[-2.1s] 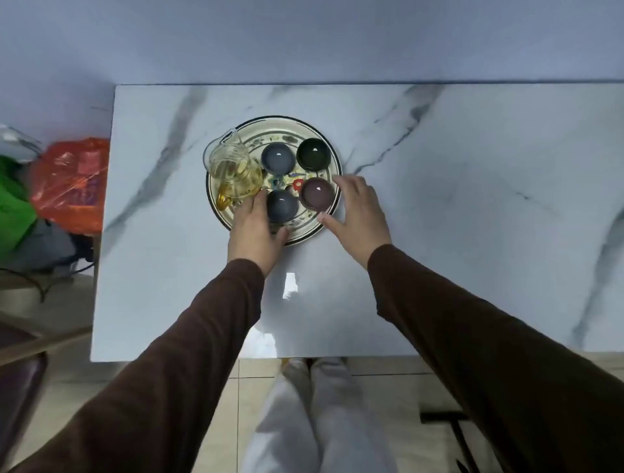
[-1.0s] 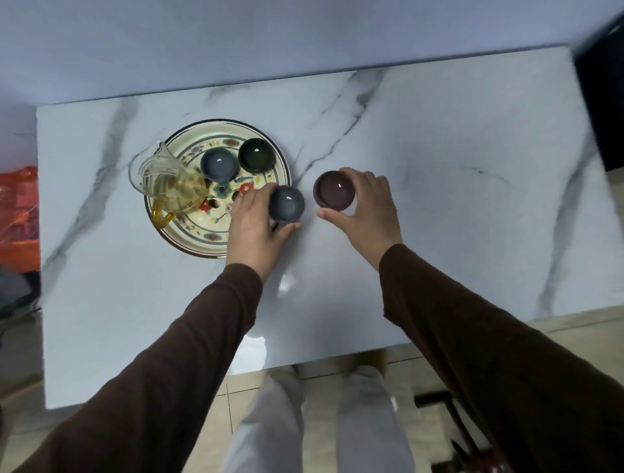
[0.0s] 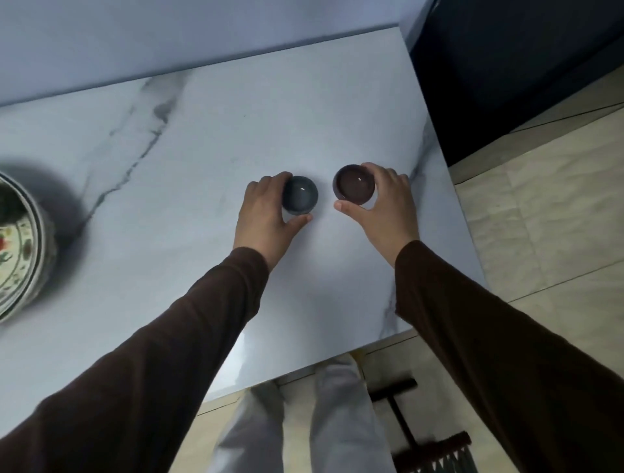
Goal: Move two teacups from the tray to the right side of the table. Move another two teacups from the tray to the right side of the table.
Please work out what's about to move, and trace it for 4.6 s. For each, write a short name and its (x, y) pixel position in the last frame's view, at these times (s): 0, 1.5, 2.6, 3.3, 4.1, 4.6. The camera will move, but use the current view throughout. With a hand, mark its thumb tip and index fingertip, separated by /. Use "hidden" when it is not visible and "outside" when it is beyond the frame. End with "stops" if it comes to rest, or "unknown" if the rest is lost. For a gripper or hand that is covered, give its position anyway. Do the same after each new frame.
dark gray teacup: (299, 195) (371, 173) (359, 174) stops
reddish-brown teacup: (354, 184) (404, 153) (399, 157) stops
left hand: (309, 215)/(292, 182) (383, 188)/(363, 162) (353, 216)/(332, 181) (175, 309)/(155, 279) outside outside
right hand: (335, 201)/(363, 167) (397, 171)/(407, 137) (408, 184)/(418, 152) (231, 282)/(229, 249) (6, 290)/(15, 258) outside

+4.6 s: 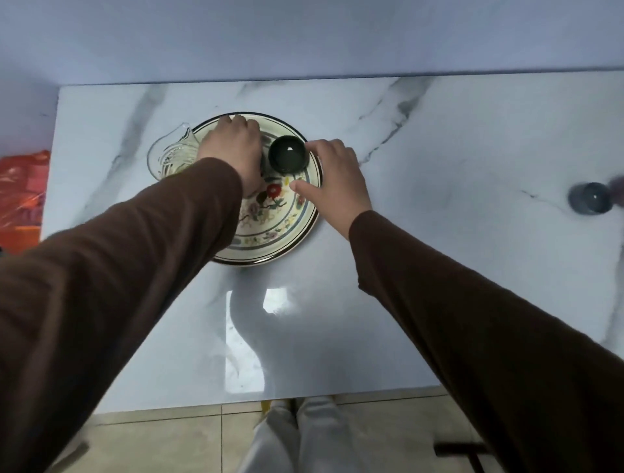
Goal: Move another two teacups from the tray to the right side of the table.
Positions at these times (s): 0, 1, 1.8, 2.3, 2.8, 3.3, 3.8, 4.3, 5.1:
blue-gray teacup: (263, 172) (301, 195) (562, 276) (603, 262) (616, 259) (598, 250) (596, 246) stops
dark green teacup: (289, 155) (365, 185) outside outside outside outside stops
left hand: (258, 179)/(245, 138) (304, 227)/(295, 180) (566, 310)/(566, 261) (607, 289)/(608, 247) outside/(619, 244) (608, 273)/(601, 235) (605, 267)/(600, 227) (615, 272)/(610, 227) (421, 303)/(400, 257)
right hand: (294, 183)/(307, 149) (347, 211)/(375, 169) (620, 299)/outside outside outside outside outside outside (494, 293)/(492, 252)

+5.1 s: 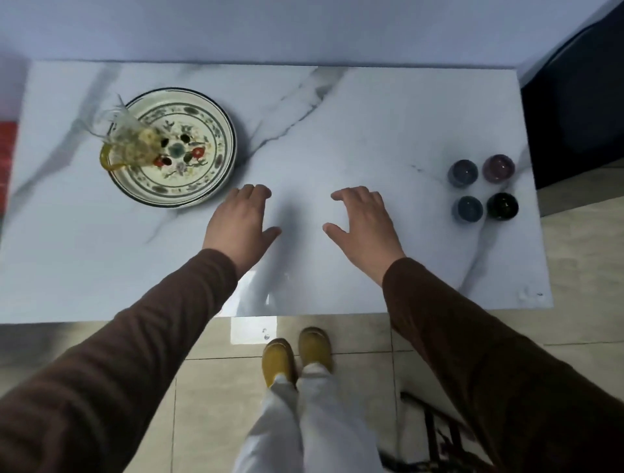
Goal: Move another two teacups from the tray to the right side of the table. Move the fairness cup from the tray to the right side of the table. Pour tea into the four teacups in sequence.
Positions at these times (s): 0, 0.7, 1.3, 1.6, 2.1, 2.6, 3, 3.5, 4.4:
glass fairness cup with yellow handle: (127, 139) (127, 139) (127, 139) (127, 139) (132, 132) (183, 169) (312, 237) (438, 235) (553, 198)
left hand: (278, 229)/(266, 196) (107, 220)/(97, 187) (80, 183)/(71, 154) (88, 171)/(85, 144) (95, 169)/(94, 141) (131, 194)/(141, 152) (262, 266)/(270, 221) (379, 255)/(386, 214) (506, 226)/(500, 191)
right hand: (328, 223)/(335, 195) (142, 206)/(155, 181) (94, 160)/(115, 154) (83, 149)/(101, 157) (125, 153)/(111, 157) (185, 194)/(178, 212) (335, 272)/(329, 293) (472, 266)/(457, 286) (599, 216)/(596, 237)

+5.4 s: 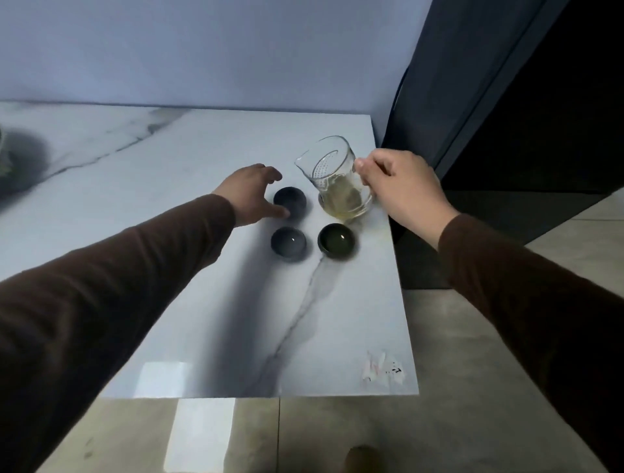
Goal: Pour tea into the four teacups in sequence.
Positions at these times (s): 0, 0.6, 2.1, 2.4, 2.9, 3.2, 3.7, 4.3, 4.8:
glass fairness cup with yellow handle: (336, 179) (337, 191) (333, 181) (329, 176) (327, 174) (327, 171) (329, 172) (348, 186) (338, 223)
left hand: (287, 213)/(278, 178) (291, 219)/(283, 187) (293, 218)/(285, 191) (293, 218)/(285, 192) (292, 217)/(285, 193) (292, 217)/(285, 191) (292, 217)/(285, 189) (278, 222)/(270, 190) (290, 260)/(281, 225)
right hand: (359, 157)/(371, 182) (341, 162)/(357, 185) (309, 153)/(337, 164) (301, 150)/(328, 156) (294, 147)/(322, 150) (295, 145)/(320, 146) (299, 145)/(326, 148) (363, 151)/(374, 185) (331, 196)/(353, 212)

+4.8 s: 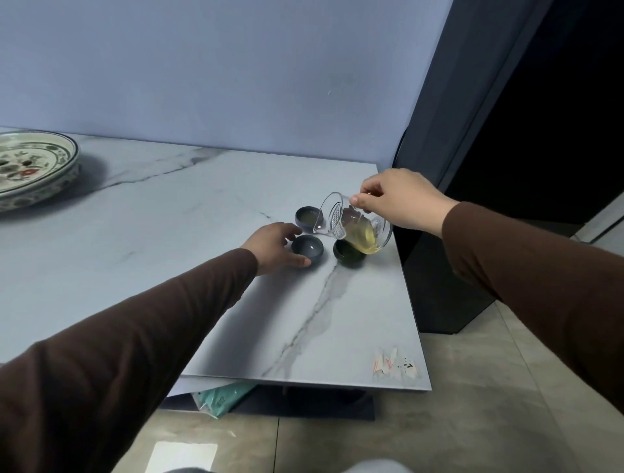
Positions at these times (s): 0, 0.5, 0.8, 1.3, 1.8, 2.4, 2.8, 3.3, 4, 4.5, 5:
glass fairness cup with yellow handle: (355, 223) (347, 222) (345, 220) (341, 216) (341, 212) (351, 221) (372, 203) (387, 191) (388, 187) (383, 182) (379, 177)
left hand: (309, 261)/(301, 234) (311, 262)/(305, 241) (310, 263)/(306, 242) (311, 262)/(306, 241) (311, 262)/(304, 241) (311, 263)/(305, 240) (317, 238)/(309, 209) (349, 224)/(343, 199) (350, 225)/(345, 215) stops
right hand: (351, 195)/(369, 210) (328, 198)/(353, 202) (323, 200)/(350, 202) (317, 193)/(343, 194) (314, 189)/(339, 189) (340, 192)/(362, 204) (388, 169)/(397, 196) (388, 161)/(404, 180) (372, 167)/(390, 171) (364, 162)/(386, 163) (362, 157)/(384, 157)

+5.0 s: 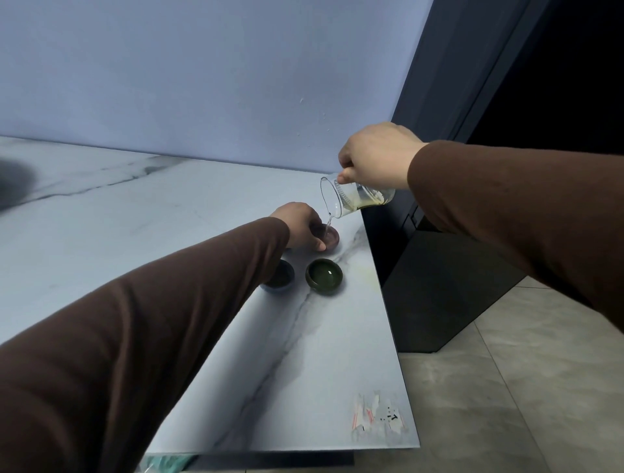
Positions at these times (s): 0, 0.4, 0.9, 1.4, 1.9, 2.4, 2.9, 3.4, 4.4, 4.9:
glass fairness cup with yellow handle: (356, 195) (354, 193) (361, 198) (386, 230) (375, 244) (359, 243) (347, 240) (342, 242) (348, 247) (370, 251)
left hand: (325, 247)/(319, 235) (325, 247)/(318, 233) (323, 247)/(318, 233) (323, 245)/(319, 218) (331, 287)/(326, 257) (330, 287)/(321, 263) stops
right hand: (336, 172)/(361, 173) (333, 171)/(357, 170) (342, 175)/(368, 179) (392, 196)/(403, 220) (368, 218)/(393, 230) (349, 221)/(374, 224) (341, 219)/(363, 219) (335, 219)/(355, 220) (343, 226)/(361, 227) (361, 229)/(390, 240)

